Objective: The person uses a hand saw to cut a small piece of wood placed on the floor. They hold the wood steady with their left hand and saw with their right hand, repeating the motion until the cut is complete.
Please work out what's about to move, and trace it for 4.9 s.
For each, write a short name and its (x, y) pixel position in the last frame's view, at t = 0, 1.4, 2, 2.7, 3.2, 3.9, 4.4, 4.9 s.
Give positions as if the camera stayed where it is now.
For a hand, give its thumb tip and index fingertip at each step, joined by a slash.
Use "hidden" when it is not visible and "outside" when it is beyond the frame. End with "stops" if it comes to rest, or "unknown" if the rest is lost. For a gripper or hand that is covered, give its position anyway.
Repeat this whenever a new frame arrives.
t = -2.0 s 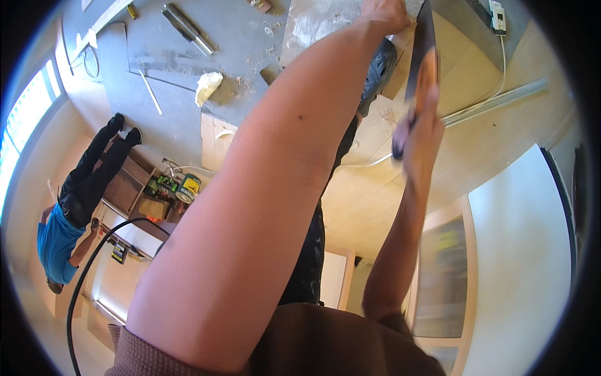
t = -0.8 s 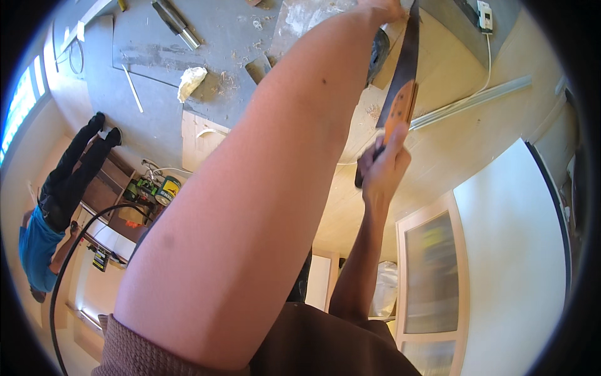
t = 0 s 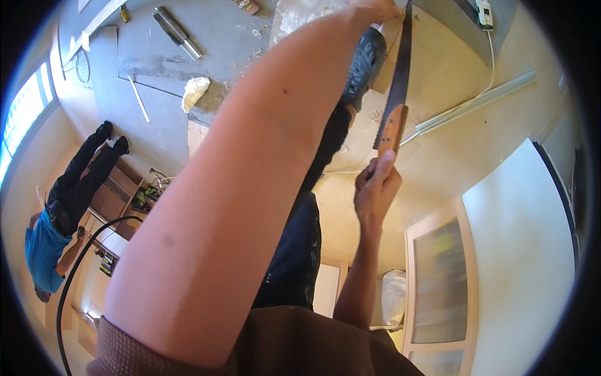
hand saw with orange and black handle: (394, 113) (441, 85) (411, 87) (415, 43) (402, 63) (411, 72) (411, 64) (402, 29)
left hand: (400, 12)/(385, 8) (386, 8)/(379, 7) (398, 11)/(386, 8) (402, 10)/(390, 6) (385, 0)/outside (395, 6)/(386, 3) (394, 3)/(386, 1) outside
right hand: (387, 139)/(365, 166) (475, 91)/(444, 143) (419, 117)/(387, 153) (428, 67)/(402, 111) (415, 68)/(390, 112) (421, 79)/(394, 115) (431, 81)/(401, 125) (425, 49)/(395, 85)

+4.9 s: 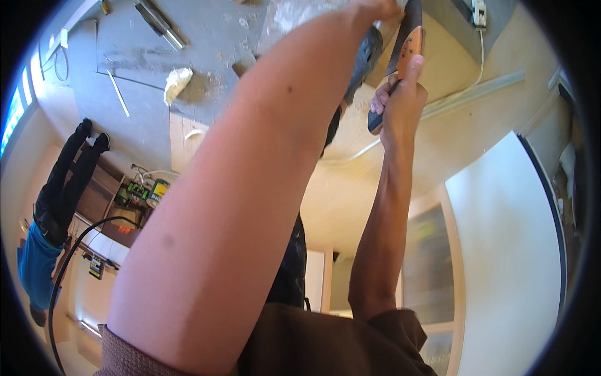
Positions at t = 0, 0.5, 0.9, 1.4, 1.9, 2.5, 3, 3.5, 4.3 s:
hand saw with orange and black handle: (408, 45) (405, 76) (406, 46) (384, 83) (419, 106) (416, 120) (441, 222) (486, 164) (486, 138)
short flat wooden board: (383, 55) (379, 49) (376, 47) (369, 43) (373, 45) (341, 37) (354, 51) (366, 101) (370, 104)
small wooden offcut: hidden hidden hidden hidden hidden hidden (400, 71) (428, 167) hidden
left hand: (393, 3)/(387, 2) outside outside outside (390, 8)/(382, 1) (371, 25)/outside (324, 64)/(349, 58) (318, 111)/(339, 107) (376, 66)/(379, 74)
right hand: (428, 67)/(394, 97) (422, 97)/(387, 132) (427, 70)/(395, 106) (395, 112)/(365, 144) (435, 143)/(395, 163) (420, 151)/(387, 162) (436, 273)/(416, 273) (446, 239)/(447, 245) (450, 185)/(447, 193)

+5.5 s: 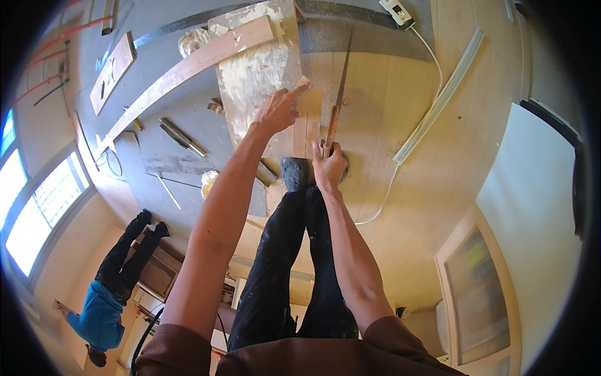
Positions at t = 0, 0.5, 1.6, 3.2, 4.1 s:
small wooden offcut: (303, 84) (298, 83) (261, 80) (257, 75) (257, 75)
left hand: (296, 113)/(305, 84) (296, 97)/(298, 91) (280, 100)/(286, 84) (294, 99)/(290, 96) (295, 91)/(294, 86)
right hand: (314, 144)/(325, 147) (321, 136)/(331, 138) (323, 142)/(331, 143) (323, 141)/(331, 142) (324, 135)/(330, 136)

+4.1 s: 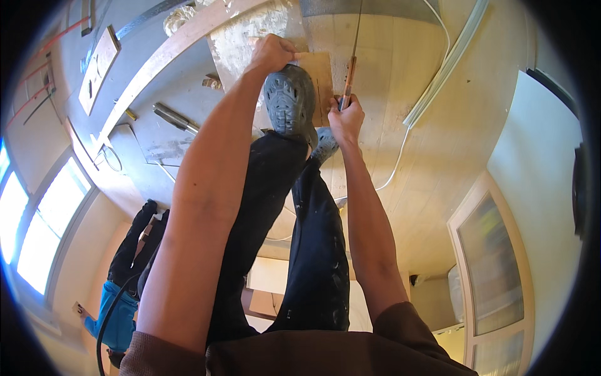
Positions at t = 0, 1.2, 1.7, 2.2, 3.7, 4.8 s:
hand saw with orange and black handle: (352, 64) (361, 74) (360, 70) (357, 68) (304, 98) (317, 89)
left hand: (297, 57)/(295, 52) (300, 57)/(299, 54) (301, 57)/(298, 54) (305, 60)/(298, 56) (310, 59)/(303, 53) (314, 54)/(305, 49)
right hand: (332, 101)/(339, 103) (336, 108)/(345, 109) (340, 103)/(346, 110) (340, 103)/(346, 111) (316, 126)/(312, 164) (326, 133)/(324, 161)

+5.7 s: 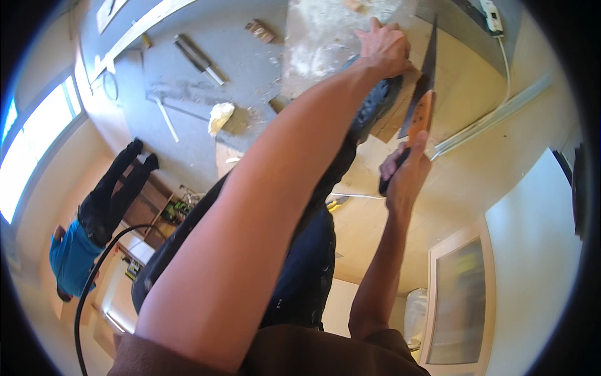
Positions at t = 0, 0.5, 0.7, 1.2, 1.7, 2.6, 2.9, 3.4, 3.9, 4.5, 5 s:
hand saw with orange and black handle: (423, 102) (425, 101) (421, 87) (420, 77) (422, 73) (428, 78) (423, 76) (421, 74) (412, 103) (424, 79) (418, 72)
short flat wooden board: (396, 108) (398, 98) (396, 92) (390, 75) (393, 79) (392, 82) (391, 80) (395, 92) (392, 90) (397, 98) (393, 84)
left hand: (412, 68)/(408, 52) (410, 61)/(403, 50) (404, 57)/(396, 47) (400, 44)/(394, 35) (402, 48)/(396, 37) (399, 45)/(397, 39) (402, 43)/(400, 37) (404, 50)/(400, 42) (404, 46)/(398, 36) (409, 57)/(407, 52) (403, 46)/(397, 37)
right hand: (427, 133)/(398, 156) (421, 141)/(392, 161) (420, 124)/(392, 145) (423, 106)/(392, 127) (421, 106)/(392, 132) (426, 102)/(403, 131) (427, 100)/(400, 130) (428, 102)/(402, 134) (416, 144)/(386, 169) (433, 113)/(403, 135) (426, 99)/(398, 122)

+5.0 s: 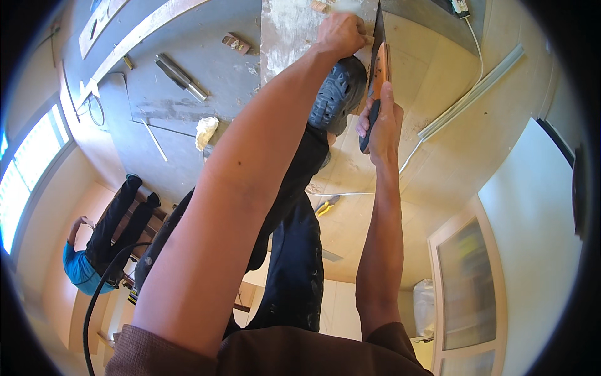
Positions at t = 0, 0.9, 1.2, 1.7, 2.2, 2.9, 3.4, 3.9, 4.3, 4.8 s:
hand saw with orange and black handle: (380, 58) (386, 77) (379, 77) (378, 100) (385, 91) (377, 87) (380, 121) (381, 104) (373, 132) (382, 94)
short flat wooden board: (364, 77) (367, 92) (364, 90) (364, 93) (367, 91) (365, 90) (366, 89) (372, 88) (363, 85) (374, 93)
left hand: (369, 40)/(363, 33) (372, 46)/(363, 41) (367, 40)/(359, 37) (365, 37)/(358, 35) (366, 39)/(355, 37) (366, 40)/(355, 39) (370, 40)/(357, 30) (374, 38)/(364, 28) (367, 33)/(354, 23) (381, 45)/(369, 32)
right hand: (391, 81)/(369, 107) (398, 107)/(373, 136) (387, 102)/(363, 127) (391, 135)/(367, 162) (389, 124)/(365, 148) (377, 117)/(353, 147) (399, 139)/(373, 177) (396, 130)/(375, 166) (393, 147)/(368, 178) (401, 128)/(374, 156)

